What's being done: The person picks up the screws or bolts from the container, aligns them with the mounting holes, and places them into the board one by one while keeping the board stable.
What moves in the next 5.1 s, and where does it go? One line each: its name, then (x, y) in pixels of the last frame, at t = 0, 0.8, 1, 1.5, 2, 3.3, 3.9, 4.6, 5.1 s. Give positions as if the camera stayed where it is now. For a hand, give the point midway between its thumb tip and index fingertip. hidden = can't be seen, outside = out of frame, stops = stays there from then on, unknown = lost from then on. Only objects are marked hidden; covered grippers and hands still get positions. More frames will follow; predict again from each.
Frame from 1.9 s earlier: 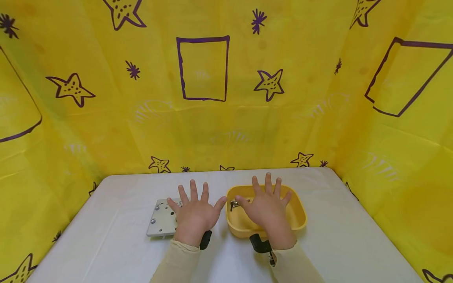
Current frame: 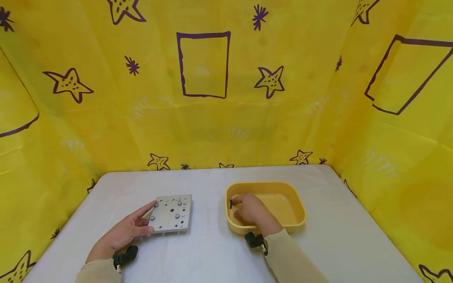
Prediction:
small silver screw: hidden hidden hidden (239, 200) (208, 194) (160, 225) stops
right hand: (231, 211) (233, 213) (235, 213) (235, 207) (203, 192) (155, 223) (175, 202) (230, 198) (228, 211)

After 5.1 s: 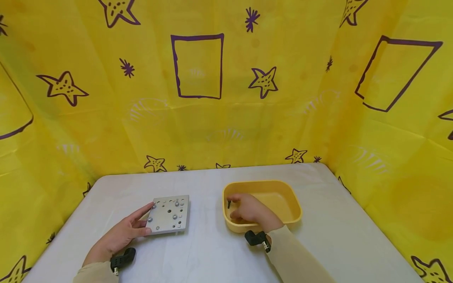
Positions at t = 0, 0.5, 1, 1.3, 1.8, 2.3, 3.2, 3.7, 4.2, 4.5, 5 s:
black bolt: (229, 204) (229, 204) (228, 209) (229, 211) (230, 211) (233, 205) (199, 200) (179, 217) (174, 222) stops
right hand: (225, 210) (226, 212) (226, 214) (226, 214) (226, 215) (229, 207) (194, 202) (174, 217) (169, 220) (168, 222) (167, 225)

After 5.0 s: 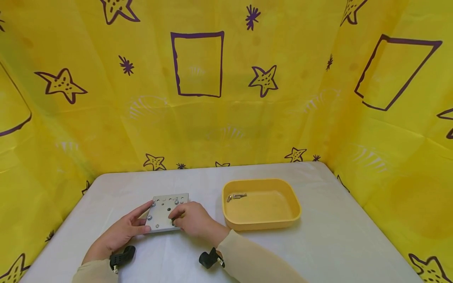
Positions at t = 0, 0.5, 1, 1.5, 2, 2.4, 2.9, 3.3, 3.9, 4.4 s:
thick silver bolt: (229, 198) (229, 198) (229, 198) (229, 198) (229, 198) (230, 203) (232, 205) (235, 200) (240, 185) (216, 172)
right hand: (167, 223) (168, 223) (199, 186) (228, 182) (222, 206) (225, 211) (229, 213) (231, 204) (235, 186) (212, 172)

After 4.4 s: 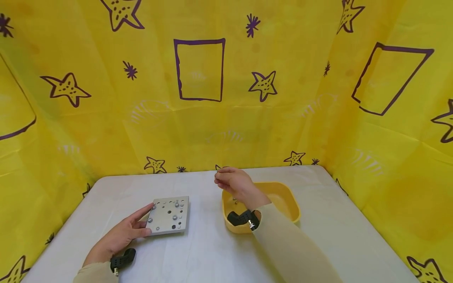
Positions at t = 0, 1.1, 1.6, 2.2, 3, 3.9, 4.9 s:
thick silver bolt: (217, 175) (175, 205) (170, 210) stops
right hand: (213, 175) (171, 205) (166, 208) (167, 207) (240, 193) (243, 208) (246, 210)

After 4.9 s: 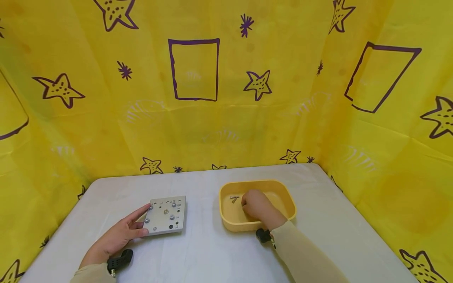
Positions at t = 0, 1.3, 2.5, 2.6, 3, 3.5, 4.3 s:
slim silver screw: (243, 204) (206, 187) (177, 219) stops
right hand: (242, 208) (199, 187) (173, 218) (173, 218) (173, 219) (172, 220) (187, 202)

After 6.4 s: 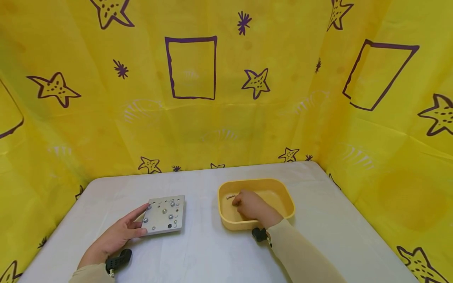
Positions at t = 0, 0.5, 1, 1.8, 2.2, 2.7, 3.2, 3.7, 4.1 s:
short silver screw: (234, 204) (234, 206) (235, 207) (243, 194) (231, 183) (184, 197) (176, 207) stops
right hand: (233, 209) (232, 211) (233, 212) (240, 199) (227, 183) (179, 199) (171, 207) (170, 209) (173, 206)

